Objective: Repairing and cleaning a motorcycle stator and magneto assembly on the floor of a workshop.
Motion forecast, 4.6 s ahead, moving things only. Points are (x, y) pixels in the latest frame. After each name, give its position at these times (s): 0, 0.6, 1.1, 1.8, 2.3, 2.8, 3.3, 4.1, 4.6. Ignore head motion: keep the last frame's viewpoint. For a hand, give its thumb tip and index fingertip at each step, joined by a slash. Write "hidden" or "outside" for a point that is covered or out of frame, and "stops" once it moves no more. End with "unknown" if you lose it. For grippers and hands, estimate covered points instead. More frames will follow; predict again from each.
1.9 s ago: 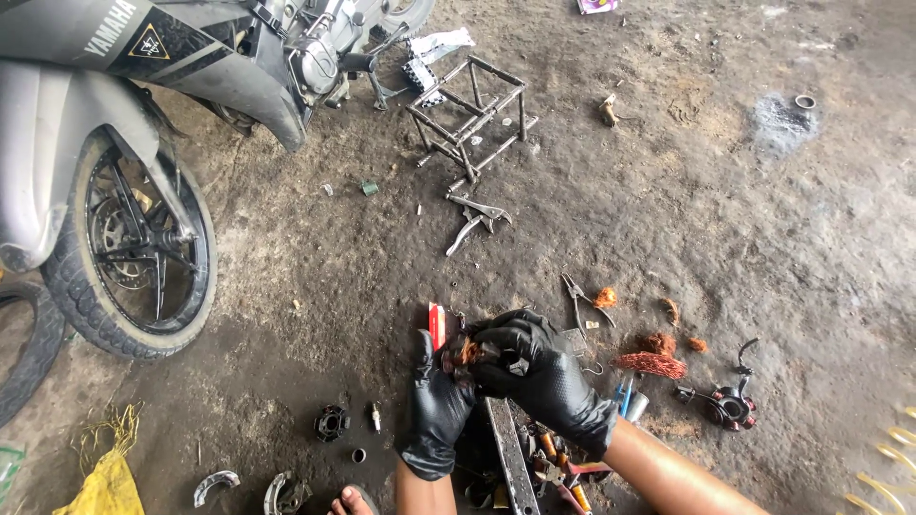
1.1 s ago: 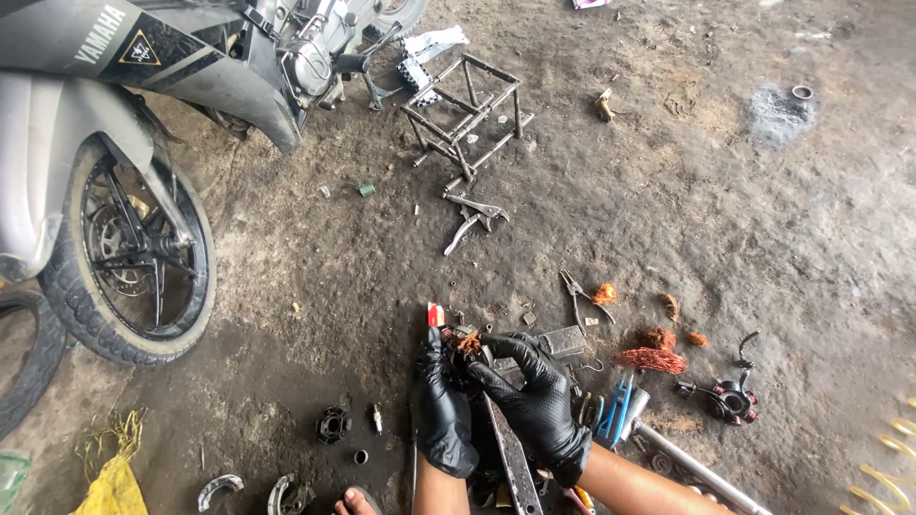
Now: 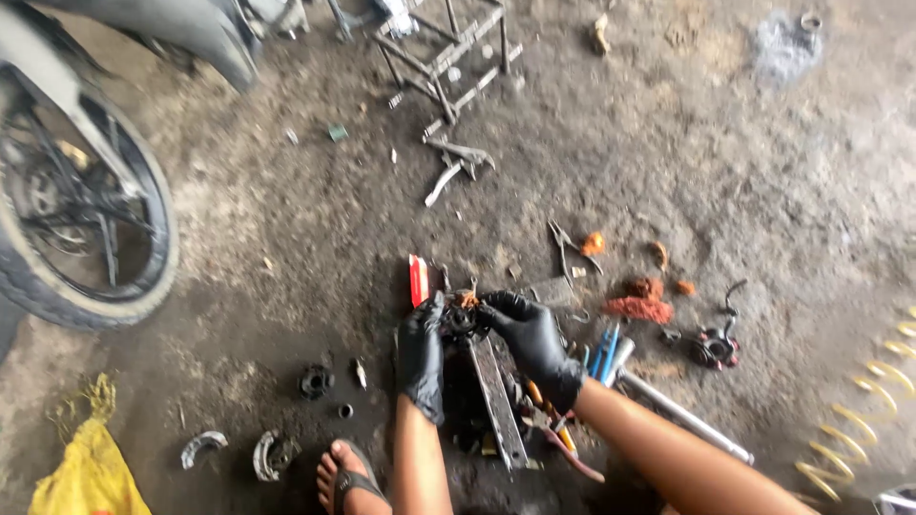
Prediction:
black stator with frayed copper winding: (458, 315) (472, 347) (462, 321) (460, 320) (470, 327) (464, 331) (462, 324) stops
left hand: (436, 299)/(451, 300) (460, 342)/(458, 338) (452, 325)/(452, 307) (443, 322)/(435, 305) (481, 321)/(483, 315) (459, 325)/(466, 318) (516, 337)/(514, 319) (469, 318)/(472, 309) (450, 316)/(451, 306)
right hand: (485, 312)/(480, 301) (493, 343)/(488, 337) (480, 327)/(478, 322) (492, 314)/(493, 322) (595, 332)/(599, 336) (566, 364)/(572, 347) (537, 340)/(552, 335) (605, 446)/(598, 416) (636, 506)/(648, 488)

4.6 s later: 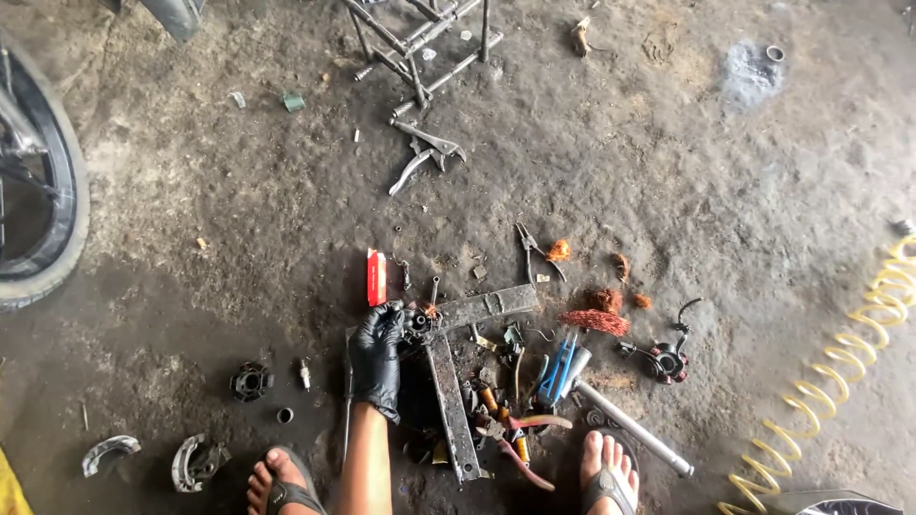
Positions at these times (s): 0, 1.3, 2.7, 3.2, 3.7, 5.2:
black stator with frayed copper winding: (418, 323) (415, 325) (414, 332) (415, 333) (417, 333) (408, 345)
steel hammer: (615, 415) (615, 415) (548, 384) (544, 356) (539, 354) (471, 350)
left hand: (398, 313)/(400, 302) (403, 305)/(404, 294) (431, 351)/(431, 337) (433, 346)/(430, 337) (437, 342)/(429, 341) (405, 328)/(401, 320)

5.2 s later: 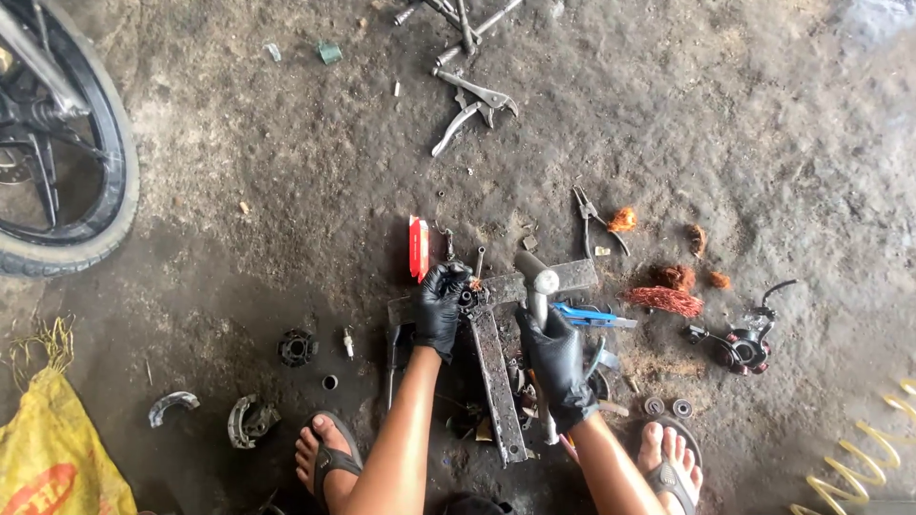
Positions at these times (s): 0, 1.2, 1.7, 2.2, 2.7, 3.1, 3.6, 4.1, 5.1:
steel hammer: (540, 318) (539, 316) (537, 317) (533, 318) (534, 315) (535, 314) (541, 330) (521, 356) (523, 343)
left hand: (465, 278)/(461, 270) (479, 284)/(472, 273) (489, 284)/(481, 278) (492, 294)/(485, 283) (481, 285)/(477, 276) (493, 297)/(485, 291) (497, 295)/(487, 290) (492, 294)/(483, 289) (490, 287)/(479, 286)
right hand: (522, 313)/(519, 317) (520, 313)/(517, 321) (520, 317)/(516, 320) (516, 317)/(514, 323) (518, 316)/(517, 320) (519, 315)/(518, 322) (527, 329)/(525, 330) (510, 352)/(507, 355) (510, 332)/(507, 334)

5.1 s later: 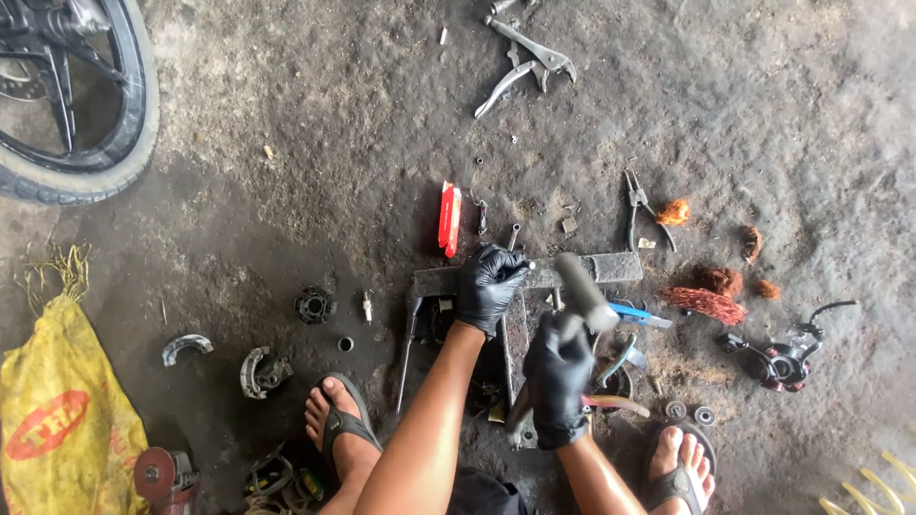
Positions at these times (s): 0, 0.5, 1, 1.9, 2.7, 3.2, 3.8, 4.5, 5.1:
steel hammer: (565, 335) (557, 322) (576, 309) (569, 307) (577, 305) (569, 300) (557, 299) (598, 299) (560, 331)
right hand: (545, 318)/(540, 320) (545, 311)/(541, 315) (559, 305)/(554, 308) (548, 306)/(545, 312) (554, 294)/(549, 306) (551, 296)/(553, 317) (548, 292)/(548, 311) (578, 296)/(579, 313) (542, 322)/(539, 325)

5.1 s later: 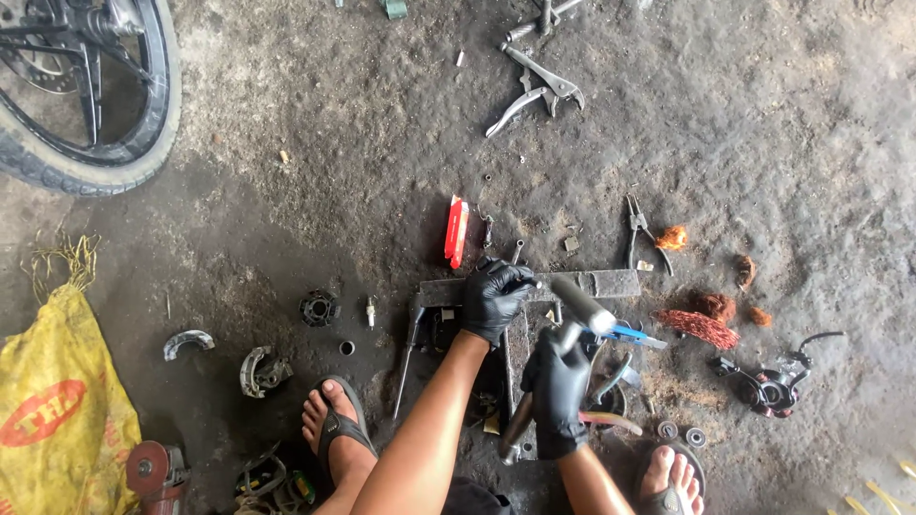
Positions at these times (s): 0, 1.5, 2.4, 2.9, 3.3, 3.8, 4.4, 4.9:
black stator with frayed copper winding: hidden (502, 285) (496, 286) (500, 293) (512, 299) (519, 311) (502, 308) (513, 329)
steel hammer: (563, 342) (582, 325) (586, 316) (565, 321) (549, 325) (575, 342) stops
small metal punch: (531, 285) (497, 261) hidden hidden hidden hidden hidden hidden
left hand: (532, 283)/(528, 276) (501, 264)/(494, 257) (525, 303)/(470, 269) (527, 297)/(501, 266) (531, 320)/(522, 276) (540, 331)/(532, 289) (492, 278)/(491, 265) (520, 295)/(530, 293)
right hand: (545, 333)/(542, 336) (567, 318)/(561, 325) (568, 311)/(563, 326) (553, 328)/(566, 316) (542, 339)/(554, 327) (550, 320)/(555, 293) (508, 325)/(518, 306) (513, 348)/(527, 331)

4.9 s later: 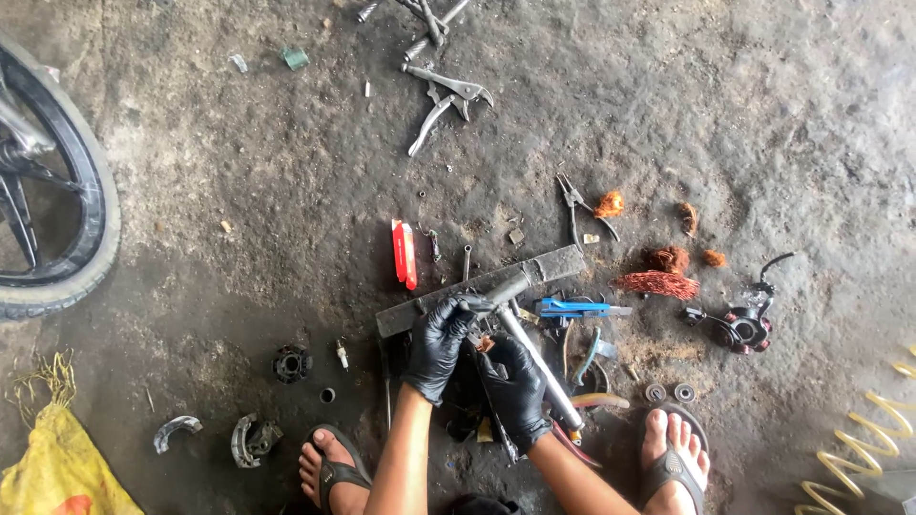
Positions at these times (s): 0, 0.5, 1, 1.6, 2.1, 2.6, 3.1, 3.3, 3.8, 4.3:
black stator with frayed copper winding: (474, 340) (436, 308) (443, 304) (447, 299) (448, 300) (445, 295) (448, 302) (444, 297) (451, 297) (454, 289)
left hand: (466, 307)/(478, 303) (409, 281)/(428, 280) (429, 285)/(442, 280) (453, 287)/(459, 273) (455, 285)/(460, 272) (455, 276)/(457, 263) (464, 282)/(465, 269) stops
right hand: (483, 358)/(493, 339) (445, 325)/(451, 301) (449, 316)/(454, 290) (452, 305)/(443, 289) (461, 297)/(445, 292) (447, 317)/(447, 287) (451, 309)/(441, 298) (452, 303)/(441, 295) (452, 309)/(446, 295) (484, 304)/(483, 294)

